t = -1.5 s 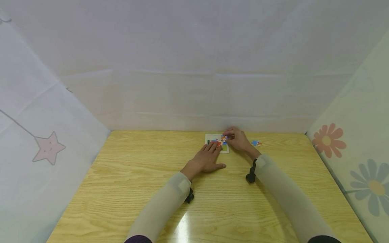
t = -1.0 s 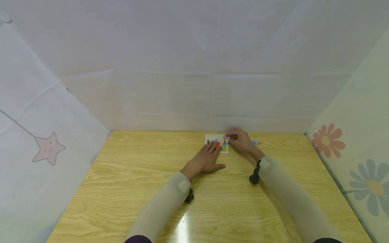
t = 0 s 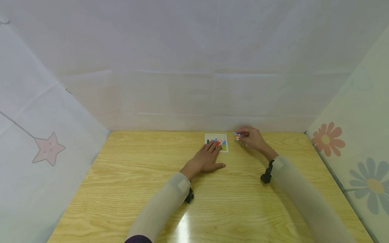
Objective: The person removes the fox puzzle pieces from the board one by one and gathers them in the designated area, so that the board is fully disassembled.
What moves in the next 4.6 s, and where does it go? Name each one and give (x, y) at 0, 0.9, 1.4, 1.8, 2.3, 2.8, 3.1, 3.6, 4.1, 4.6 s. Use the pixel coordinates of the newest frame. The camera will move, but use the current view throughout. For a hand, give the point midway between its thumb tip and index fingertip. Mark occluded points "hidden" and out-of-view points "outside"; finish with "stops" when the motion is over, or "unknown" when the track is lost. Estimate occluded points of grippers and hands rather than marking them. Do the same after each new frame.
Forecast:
blue, white and orange puzzle piece: (237, 136) (252, 138) (258, 140) (262, 141) (266, 143) (266, 143) (266, 143) (266, 143) hidden hidden
right hand: (232, 136) (247, 137) (252, 139) (258, 140) (262, 141) (262, 142) (262, 142) (261, 141) (254, 139) (246, 138)

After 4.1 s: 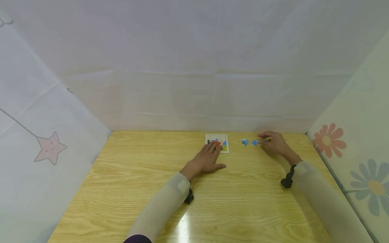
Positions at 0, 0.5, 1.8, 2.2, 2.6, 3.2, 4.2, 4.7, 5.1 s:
right hand: (254, 139) (247, 138) (218, 139) (212, 139) (210, 140) (207, 142) stops

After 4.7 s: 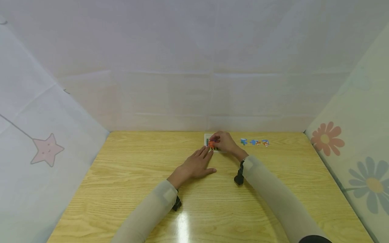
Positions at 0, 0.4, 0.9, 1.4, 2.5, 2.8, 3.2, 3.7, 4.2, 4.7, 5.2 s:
orange and dark green puzzle piece: (210, 142) (210, 143) (210, 143) (210, 143) (216, 142) (218, 142) (224, 143) (231, 144) (238, 146) (244, 147) (247, 149)
right hand: (206, 142) (206, 143) (206, 142) (206, 142) (212, 141) (215, 142) (220, 143) (227, 144) (234, 145) (240, 147) (243, 148)

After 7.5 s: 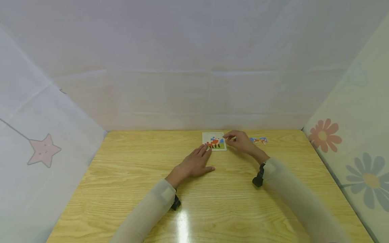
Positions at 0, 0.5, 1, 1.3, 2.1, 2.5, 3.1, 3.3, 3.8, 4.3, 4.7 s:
right hand: (220, 140) (214, 138) (211, 138) stops

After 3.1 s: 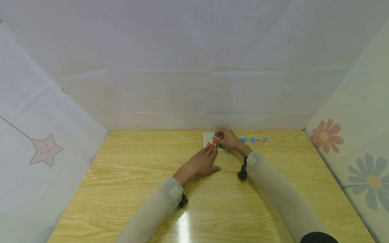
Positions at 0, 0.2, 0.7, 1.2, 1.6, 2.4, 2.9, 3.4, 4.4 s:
orange and light blue puzzle piece: (216, 140) (216, 140) (216, 140) (215, 140) (216, 139) (222, 140) (231, 141) (237, 142) (250, 146)
right hand: (211, 139) (211, 139) (211, 140) (211, 140) (211, 138) (218, 139) (226, 140) (232, 142) (245, 145)

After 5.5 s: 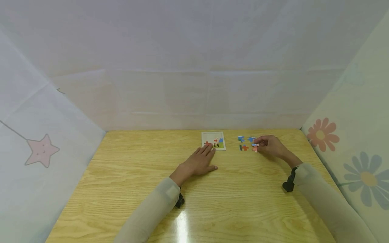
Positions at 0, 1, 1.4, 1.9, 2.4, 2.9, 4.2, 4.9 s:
right hand: (251, 146) (251, 146) (251, 147) (248, 143) (238, 141) (228, 139) (215, 139) (215, 140)

